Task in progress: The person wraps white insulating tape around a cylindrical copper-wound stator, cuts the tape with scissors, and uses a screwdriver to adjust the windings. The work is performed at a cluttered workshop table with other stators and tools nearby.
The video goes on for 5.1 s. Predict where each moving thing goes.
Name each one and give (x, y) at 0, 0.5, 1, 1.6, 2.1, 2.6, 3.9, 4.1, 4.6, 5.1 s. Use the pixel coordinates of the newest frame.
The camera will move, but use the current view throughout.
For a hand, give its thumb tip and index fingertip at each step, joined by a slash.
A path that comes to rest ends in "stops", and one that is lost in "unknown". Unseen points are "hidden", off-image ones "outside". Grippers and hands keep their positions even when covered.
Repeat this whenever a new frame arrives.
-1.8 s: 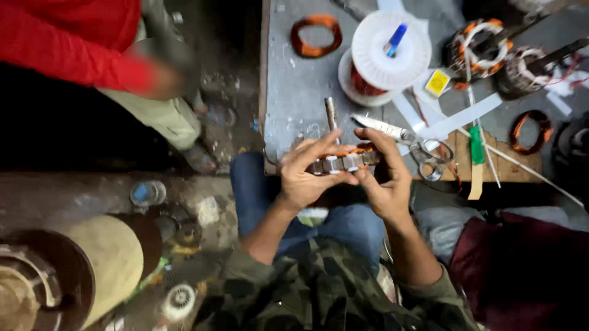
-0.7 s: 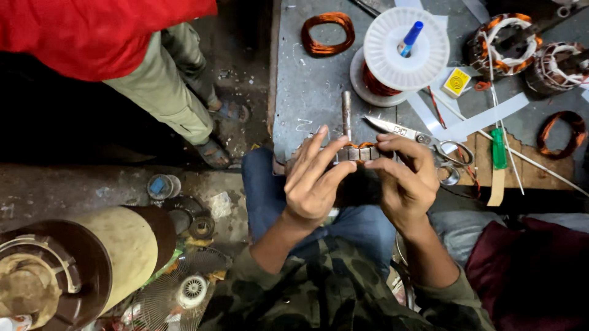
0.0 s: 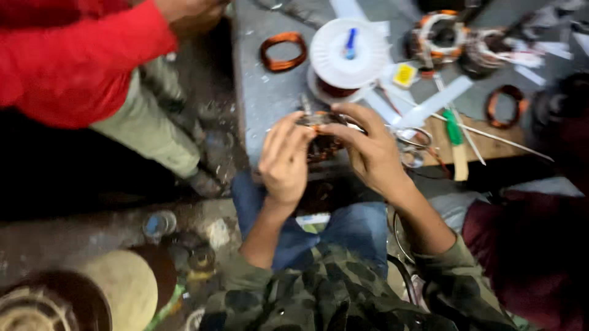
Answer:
copper-wound stator with shaft: (319, 136) (308, 125) stops
large steel scissors with marked blade: (405, 143) (405, 143) (444, 133) (448, 145) (464, 126) (391, 191) (383, 177) (376, 178) (375, 176) (406, 137)
long white insulating strip: (435, 102) (435, 102) (435, 102) (436, 139) (417, 129) (421, 127) (404, 119) (401, 122) (396, 128) (424, 114)
left hand: (309, 133)/(304, 128) (371, 175)/(373, 164) (372, 176)/(376, 150) (380, 182)/(392, 173) (382, 148)/(379, 131) (375, 149)/(373, 133) (370, 154)/(368, 137) (369, 156)/(366, 136) (366, 159)/(363, 138) (369, 168)/(371, 160)
right hand: (346, 139)/(333, 126) (425, 164)/(410, 133) (429, 172)/(454, 131) (400, 163)/(414, 145) (412, 146)/(436, 131) (383, 223)/(381, 182) (374, 215)/(378, 171) (368, 216)/(372, 169) (353, 210)/(366, 170) (398, 170)/(416, 125)

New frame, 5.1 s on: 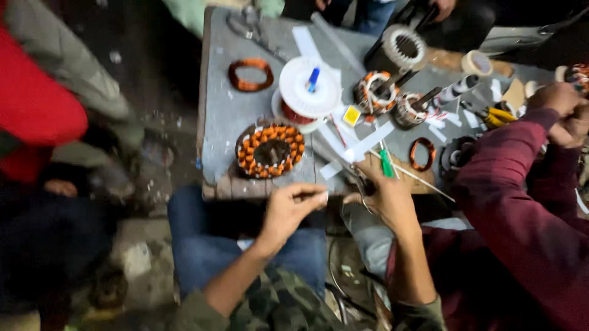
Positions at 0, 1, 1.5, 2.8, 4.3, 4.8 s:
copper-wound stator with shaft: (270, 150) (270, 150) (271, 160) (293, 176) hidden hidden
small white insulation piece: (324, 197) (339, 223) (342, 212) (309, 180) hidden hidden
left hand: (322, 198)/(323, 192) (326, 223)/(327, 205) (269, 153)/(265, 132) (299, 187)/(297, 161) (384, 273)/(395, 259) (364, 271)/(376, 257)
right hand: (346, 202)/(359, 163) (342, 225)/(344, 216) (343, 211)/(347, 202) (311, 187)/(311, 180) unknown

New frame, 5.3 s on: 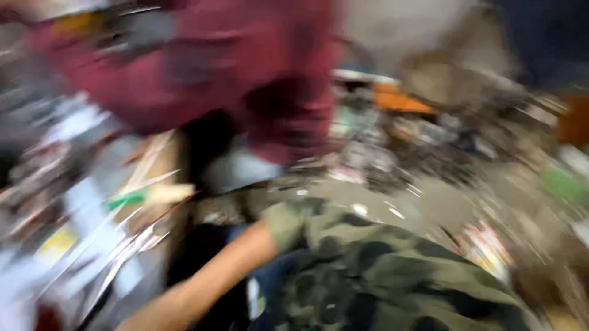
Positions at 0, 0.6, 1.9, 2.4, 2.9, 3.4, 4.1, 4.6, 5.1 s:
green-handled screwdriver: (188, 193) (188, 193) (188, 193) (188, 193) (188, 193) (188, 193) (195, 190) (207, 195) (209, 231)
left hand: (175, 303)/(155, 299) outside outside outside outside outside (207, 327)/outside stops
right hand: outside outside (188, 326)/outside outside/(177, 319) outside/(184, 320) outside/(181, 321) (205, 190)/(197, 182) (209, 198)/(204, 189) (212, 240)/(203, 240)

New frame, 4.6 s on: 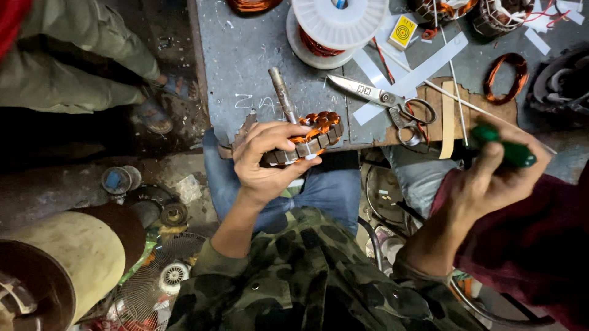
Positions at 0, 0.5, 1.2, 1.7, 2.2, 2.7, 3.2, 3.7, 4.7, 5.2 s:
copper-wound stator with shaft: (304, 143) (304, 146) (302, 140) (302, 140) (302, 142) (305, 143) (314, 158) (292, 146) (287, 135) (291, 135)
green-handled screwdriver: (497, 144) (416, 134) (397, 195) (391, 212) (465, 172) (478, 164) hidden hidden (394, 165) (393, 158)
left hand: (320, 159)/(287, 143) (321, 166)/(290, 149) (322, 169)/(298, 156) (322, 169)/(299, 161) (324, 169)/(298, 161) (325, 166)/(299, 161) (331, 167)/(302, 159) (301, 156)/(277, 142) (279, 145)/(263, 132) (284, 144)/(267, 131)
right hand: (484, 142)/(495, 132) (392, 131)/(400, 126) (351, 167)/(384, 170) (344, 174)/(378, 187) (419, 149)/(452, 153) (441, 150)/(467, 154) (408, 126)/(429, 127) (361, 119)/(376, 113) (366, 167)/(373, 158) (363, 161)/(370, 154)

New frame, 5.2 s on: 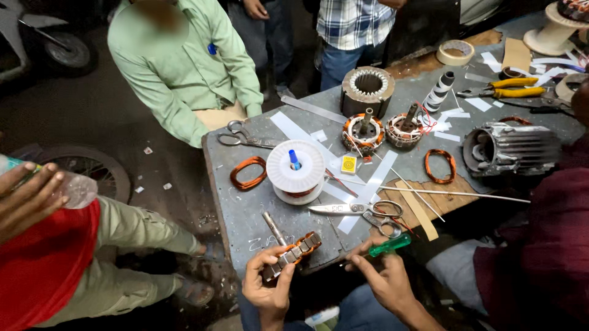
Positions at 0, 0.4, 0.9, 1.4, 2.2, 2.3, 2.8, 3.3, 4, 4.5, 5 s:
copper-wound stator with shaft: (291, 256) (291, 261) (287, 287) (294, 269) (314, 262) (314, 265) (317, 267) (316, 270) (317, 271) (315, 269) (292, 253)
green-handled screwdriver: (379, 249) (374, 274) (319, 264) (330, 254) (407, 238) (403, 244) (399, 251) (381, 242) (405, 231) (403, 290) (403, 185)
left hand: (288, 265)/(274, 258) (289, 261)/(271, 255) (297, 273)/(276, 266) (305, 265)/(287, 259) (308, 277)/(285, 261) (307, 278)/(283, 261) (309, 283)/(280, 261) (307, 276)/(295, 257) (310, 275)/(298, 258) (310, 270)/(297, 253) (288, 244)/(283, 228)
right hand: (357, 259)/(360, 252) (334, 254)/(348, 251) (290, 243)/(300, 238) (302, 245)/(312, 242) (353, 248)/(368, 240) (347, 255)/(362, 243) (337, 265)/(352, 250) (324, 262)/(332, 254) (349, 249)/(367, 238) (339, 281)/(343, 273) (397, 201)/(397, 186)

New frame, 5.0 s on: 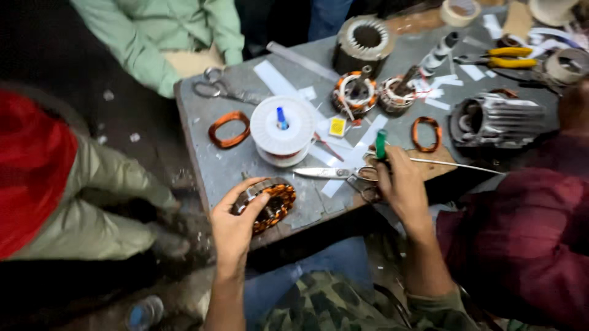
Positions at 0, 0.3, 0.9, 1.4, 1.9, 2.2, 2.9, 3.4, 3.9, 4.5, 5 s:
large steel scissors with marked blade: (341, 174) (341, 174) (341, 174) (342, 173) (378, 175) (375, 171) (364, 251) (347, 217) (348, 215) (353, 213) (348, 225)
long white insulating strip: (357, 154) (357, 154) (357, 154) (357, 154) (359, 164) (368, 171) (343, 161) (349, 170) (351, 177) (336, 165) (336, 169)
green-handled screwdriver: (381, 147) (394, 139) (396, 145) stops
left hand: (265, 196)/(261, 180) (252, 182)/(248, 168) (266, 204)/(254, 204) (339, 221)/(336, 190) (334, 215)/(341, 205) (344, 213)/(344, 204) (317, 200)/(311, 186) (317, 203)/(310, 188) (317, 205)/(310, 189) (314, 209)/(308, 192) (314, 210)/(306, 194)
right hand: (376, 163)/(378, 148) (405, 158)/(410, 144) (393, 171)/(393, 160) (375, 189)/(359, 161) (367, 201)/(380, 180) (353, 196)/(365, 178) (353, 282)/(351, 235) (338, 257)/(331, 214) (331, 255)/(329, 215) (344, 257)/(337, 213) (329, 268)/(329, 222)

